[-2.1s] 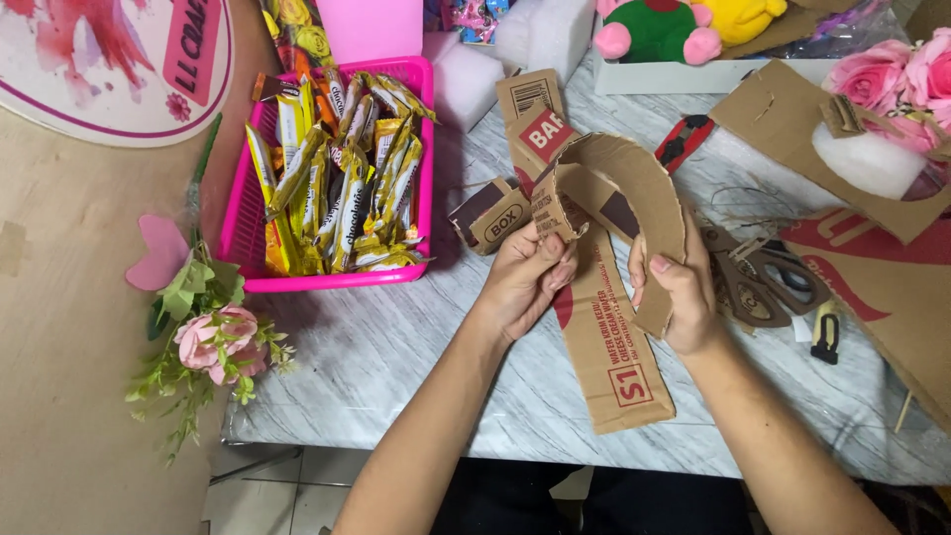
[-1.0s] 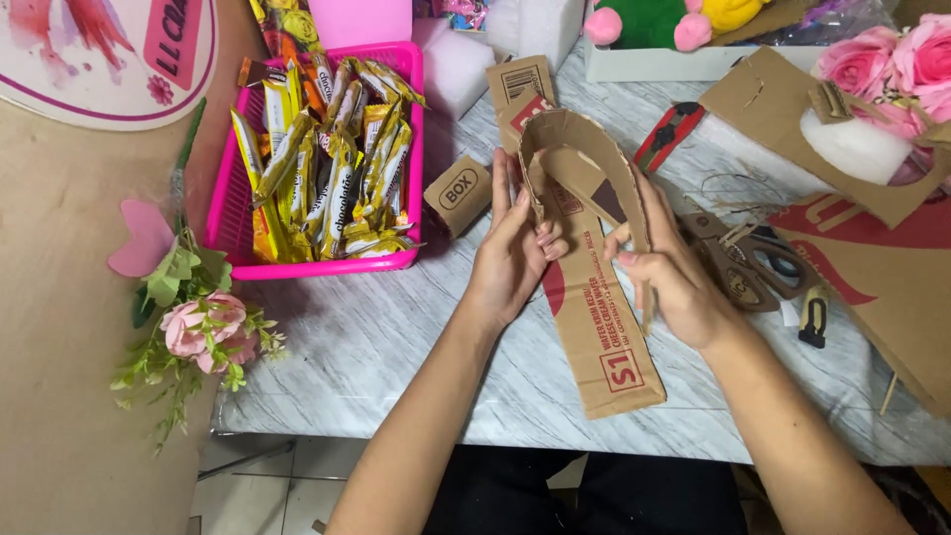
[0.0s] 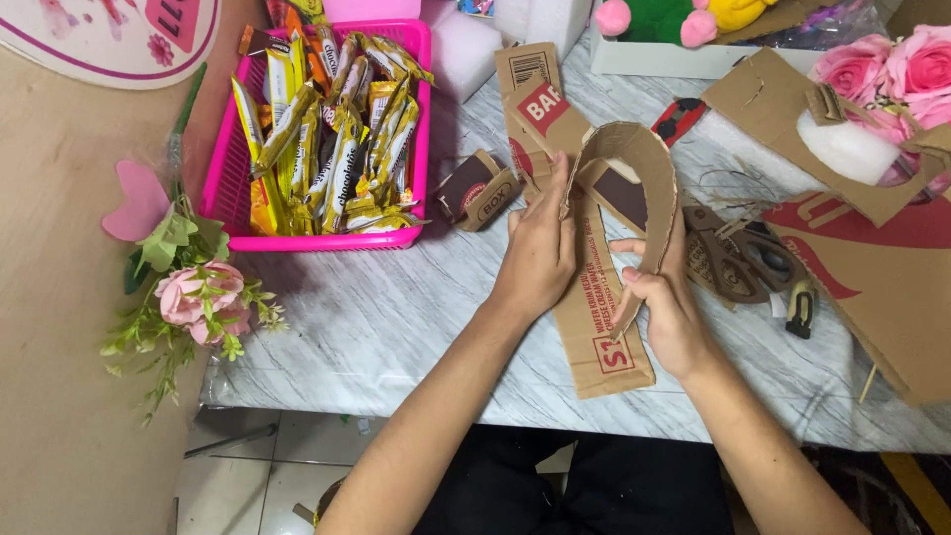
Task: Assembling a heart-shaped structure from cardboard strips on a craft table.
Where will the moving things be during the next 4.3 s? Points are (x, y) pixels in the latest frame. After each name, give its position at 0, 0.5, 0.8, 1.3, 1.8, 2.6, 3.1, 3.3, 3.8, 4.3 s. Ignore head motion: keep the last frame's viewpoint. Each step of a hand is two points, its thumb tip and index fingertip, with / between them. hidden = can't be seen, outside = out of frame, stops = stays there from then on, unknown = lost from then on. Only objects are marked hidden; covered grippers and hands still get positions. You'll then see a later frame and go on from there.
curved cardboard strip with Roma logo: (648, 153) (666, 173) (668, 183) (666, 187) (623, 315) stops
curled cardboard strip with BOX print: (477, 190) (477, 190) (477, 190) (488, 180) (520, 197) (504, 229) (498, 201) (524, 219) (504, 209) (522, 216)
left hand: (564, 221)/(560, 153) (584, 217)/(579, 154) (589, 228)/(573, 159) (470, 255)/(476, 167) (502, 265)/(519, 238) (452, 277)/(453, 292) (460, 325)/(463, 317) (468, 340)/(475, 336) (463, 350)/(471, 348) (473, 357)/(480, 356)
right hand: (629, 272)/(667, 198) (618, 254)/(677, 179) (633, 275)/(708, 201) (657, 205)/(664, 172) (584, 231)/(585, 144) (518, 206)/(508, 151) (521, 187)/(556, 82) (584, 200)/(558, 155) (564, 166)/(528, 151) (574, 163)/(598, 187)

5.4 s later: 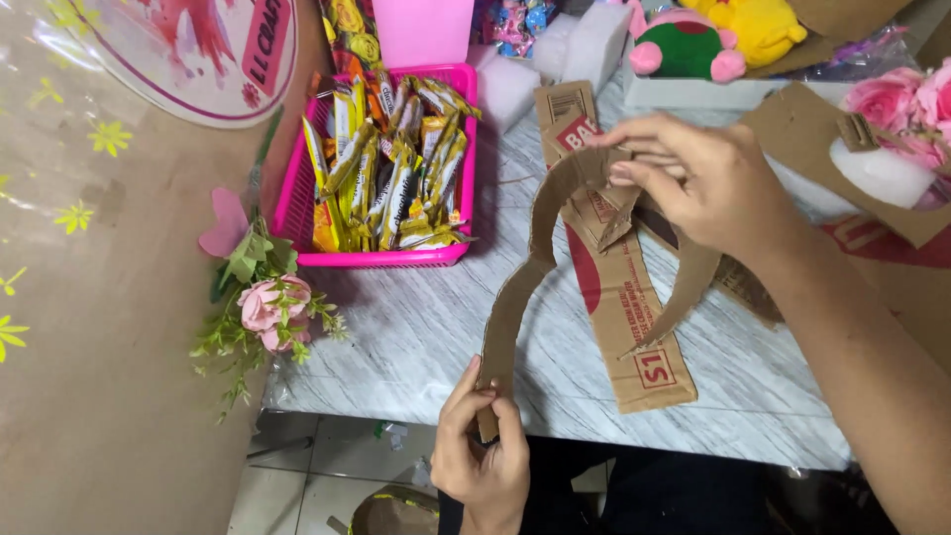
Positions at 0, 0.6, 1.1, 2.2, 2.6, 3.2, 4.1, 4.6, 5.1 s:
curved cardboard strip with Roma logo: (695, 267) (695, 267) (695, 267) (691, 260) (702, 280) (697, 288) (695, 284) (695, 206) (722, 215)
curled cardboard strip with BOX print: (541, 238) (529, 262) (496, 266) (529, 226) (536, 232) (542, 239) (533, 237) (536, 231) (548, 226)
left hand: (487, 388)/(491, 396) (571, 414)/(547, 368) (590, 411)/(539, 377) (639, 354)/(564, 310) (619, 350)/(573, 304) (597, 369)/(606, 338) (603, 352)/(621, 340) (609, 358)/(612, 328) (639, 352)/(643, 321)
right hand: (626, 167)/(602, 145) (615, 177)/(584, 181) (588, 216)/(556, 165) (636, 229)/(596, 201) (639, 242)/(616, 230) (637, 237)/(616, 238) (626, 261)/(608, 237) (648, 370)/(619, 300) (658, 354)/(642, 330)

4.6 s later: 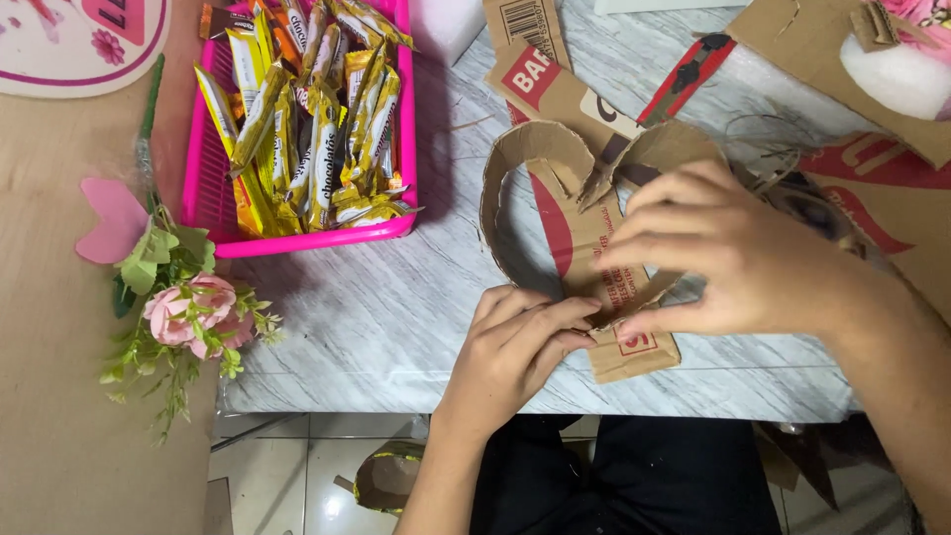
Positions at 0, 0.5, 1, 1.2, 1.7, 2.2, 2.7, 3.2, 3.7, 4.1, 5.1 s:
curved cardboard strip with Roma logo: (687, 146) (720, 154) (733, 155) (738, 155) (742, 153) (738, 151) (736, 132) (704, 120) (695, 119) (687, 123) (696, 117)
curled cardboard strip with BOX print: (492, 193) (506, 186) (508, 185) (506, 188) (507, 186) (507, 186) (507, 185) (500, 181) (506, 179) (515, 196) (507, 198)
left hand: (588, 340)/(589, 306) (622, 331)/(625, 293) (623, 317)/(625, 304) (629, 327)/(630, 307) (631, 325)/(628, 319) (634, 326)/(629, 313) (639, 316)/(620, 308) (629, 315)/(618, 317) (640, 318)/(623, 323) (644, 317)/(620, 356) (647, 326)/(623, 360)
right hand: (633, 347)/(596, 270) (644, 327)/(626, 300) (642, 315)/(641, 295) (643, 311)/(645, 296) (643, 307)/(644, 293) (642, 309)/(640, 296) (639, 215)/(648, 132) (583, 183)/(584, 133) (590, 178)/(576, 160) (606, 187)/(608, 188) (598, 182)/(620, 129)

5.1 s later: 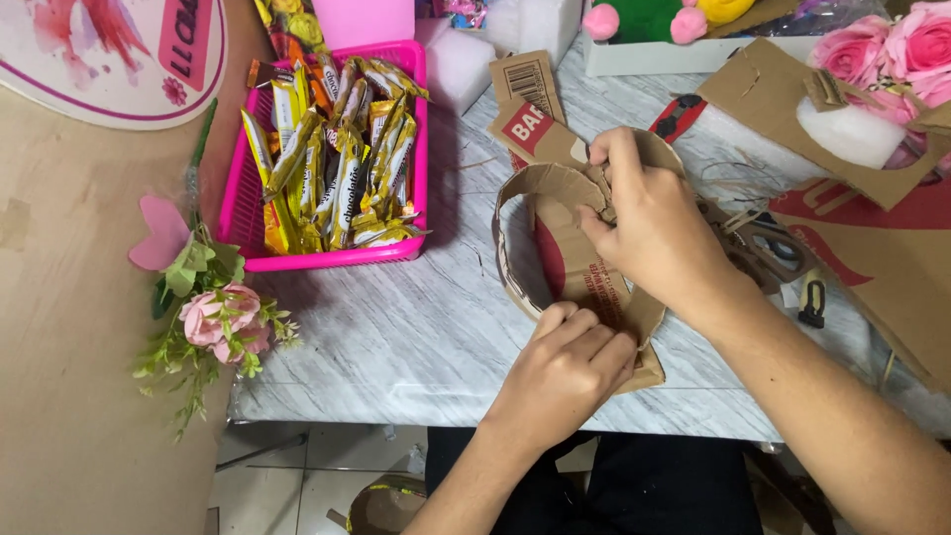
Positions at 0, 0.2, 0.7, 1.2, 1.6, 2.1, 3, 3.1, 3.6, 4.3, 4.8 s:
curved cardboard strip with Roma logo: (661, 155) (665, 163) (671, 290) (701, 208) (705, 194) (700, 187) (700, 187) (700, 187) (700, 187) (694, 203) (747, 183)
curled cardboard strip with BOX print: (505, 220) (510, 227) (506, 230) (507, 222) (507, 224) (495, 244) (502, 275) (502, 275) (508, 231) (519, 221) (510, 216)
left hand: (628, 335)/(607, 365) (635, 342)/(613, 365) (625, 356)/(603, 361) (647, 372)/(615, 328) (533, 247)/(484, 185) (479, 239)/(482, 213) (502, 239)/(502, 191) (486, 232)/(487, 183) (537, 264)/(514, 201) (623, 354)/(609, 339) (628, 340)/(610, 326)
right hand: (585, 209)/(601, 164) (592, 220)/(595, 174) (596, 247)/(597, 162) (700, 185)/(717, 151) (677, 173)/(690, 142) (544, 248)/(558, 131) (580, 224)/(548, 180) (593, 215)/(578, 159) (659, 334)/(651, 280) (628, 341)/(651, 324) (700, 295)/(719, 286)

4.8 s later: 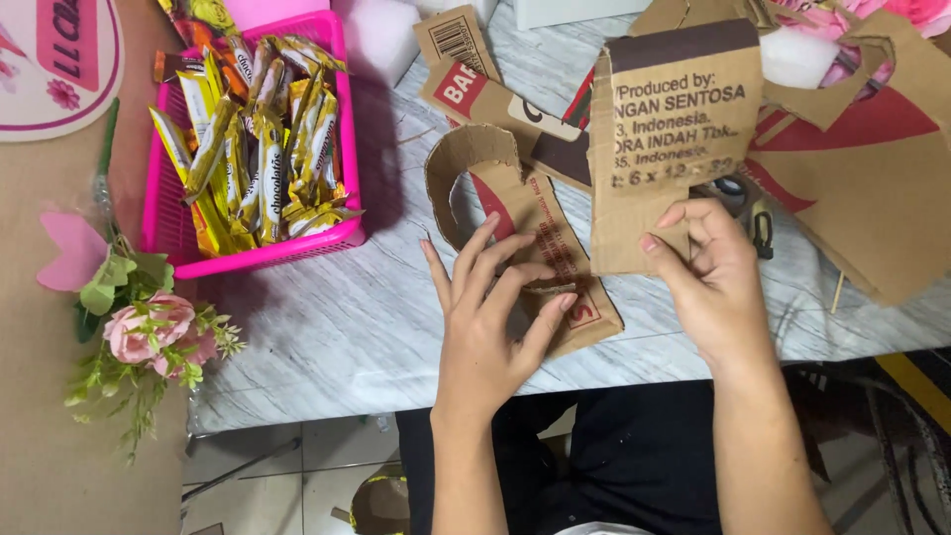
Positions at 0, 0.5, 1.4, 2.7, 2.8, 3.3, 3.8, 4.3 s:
curved cardboard strip with Roma logo: (676, 119) (670, 117) (699, 193) outside (709, 51) (696, 110) (608, 110) (602, 126)
left hand: (569, 296)/(551, 285) (652, 232)/(653, 175) (546, 210)/(520, 151) (517, 161)/(496, 136) (571, 190)/(512, 124) (650, 308)/(619, 219) (597, 313)/(572, 264) (572, 292)/(557, 279)
right hand: (646, 242)/(662, 231) (661, 234)/(653, 243) (741, 197)/(699, 178) (840, 184)/(745, 127) (717, 204)/(707, 120) (725, 200)/(657, 127) (621, 171)/(654, 140) (613, 196)/(619, 140)

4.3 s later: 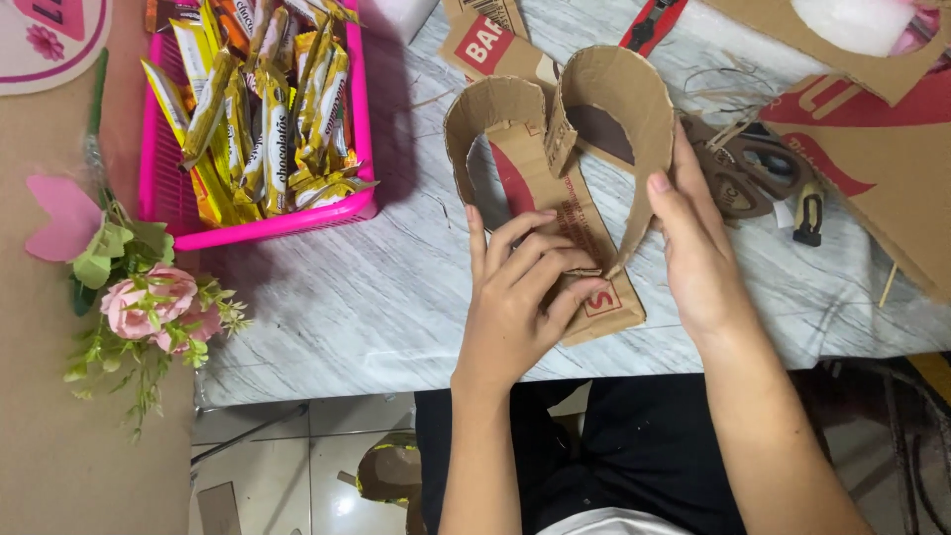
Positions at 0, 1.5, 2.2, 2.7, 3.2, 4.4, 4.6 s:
curved cardboard strip with Roma logo: (648, 97) (635, 101) (634, 95) (637, 90) (652, 121) (598, 98) (601, 97)
curled cardboard strip with BOX print: (458, 141) (466, 139) (465, 141) (463, 141) (458, 130) (465, 159) (463, 157)
left hand: (604, 283)/(587, 268) (594, 276)/(584, 261) (606, 278)/(588, 267) (609, 269)/(587, 269) (580, 259)/(550, 260) (568, 247)/(544, 248) (568, 247)/(545, 251)
right hand: (658, 178)/(664, 114) (619, 196)/(655, 129) (610, 199)/(659, 126) (619, 204)/(659, 132) (691, 178)/(686, 128) (579, 232)/(572, 238) (583, 241)/(570, 241)

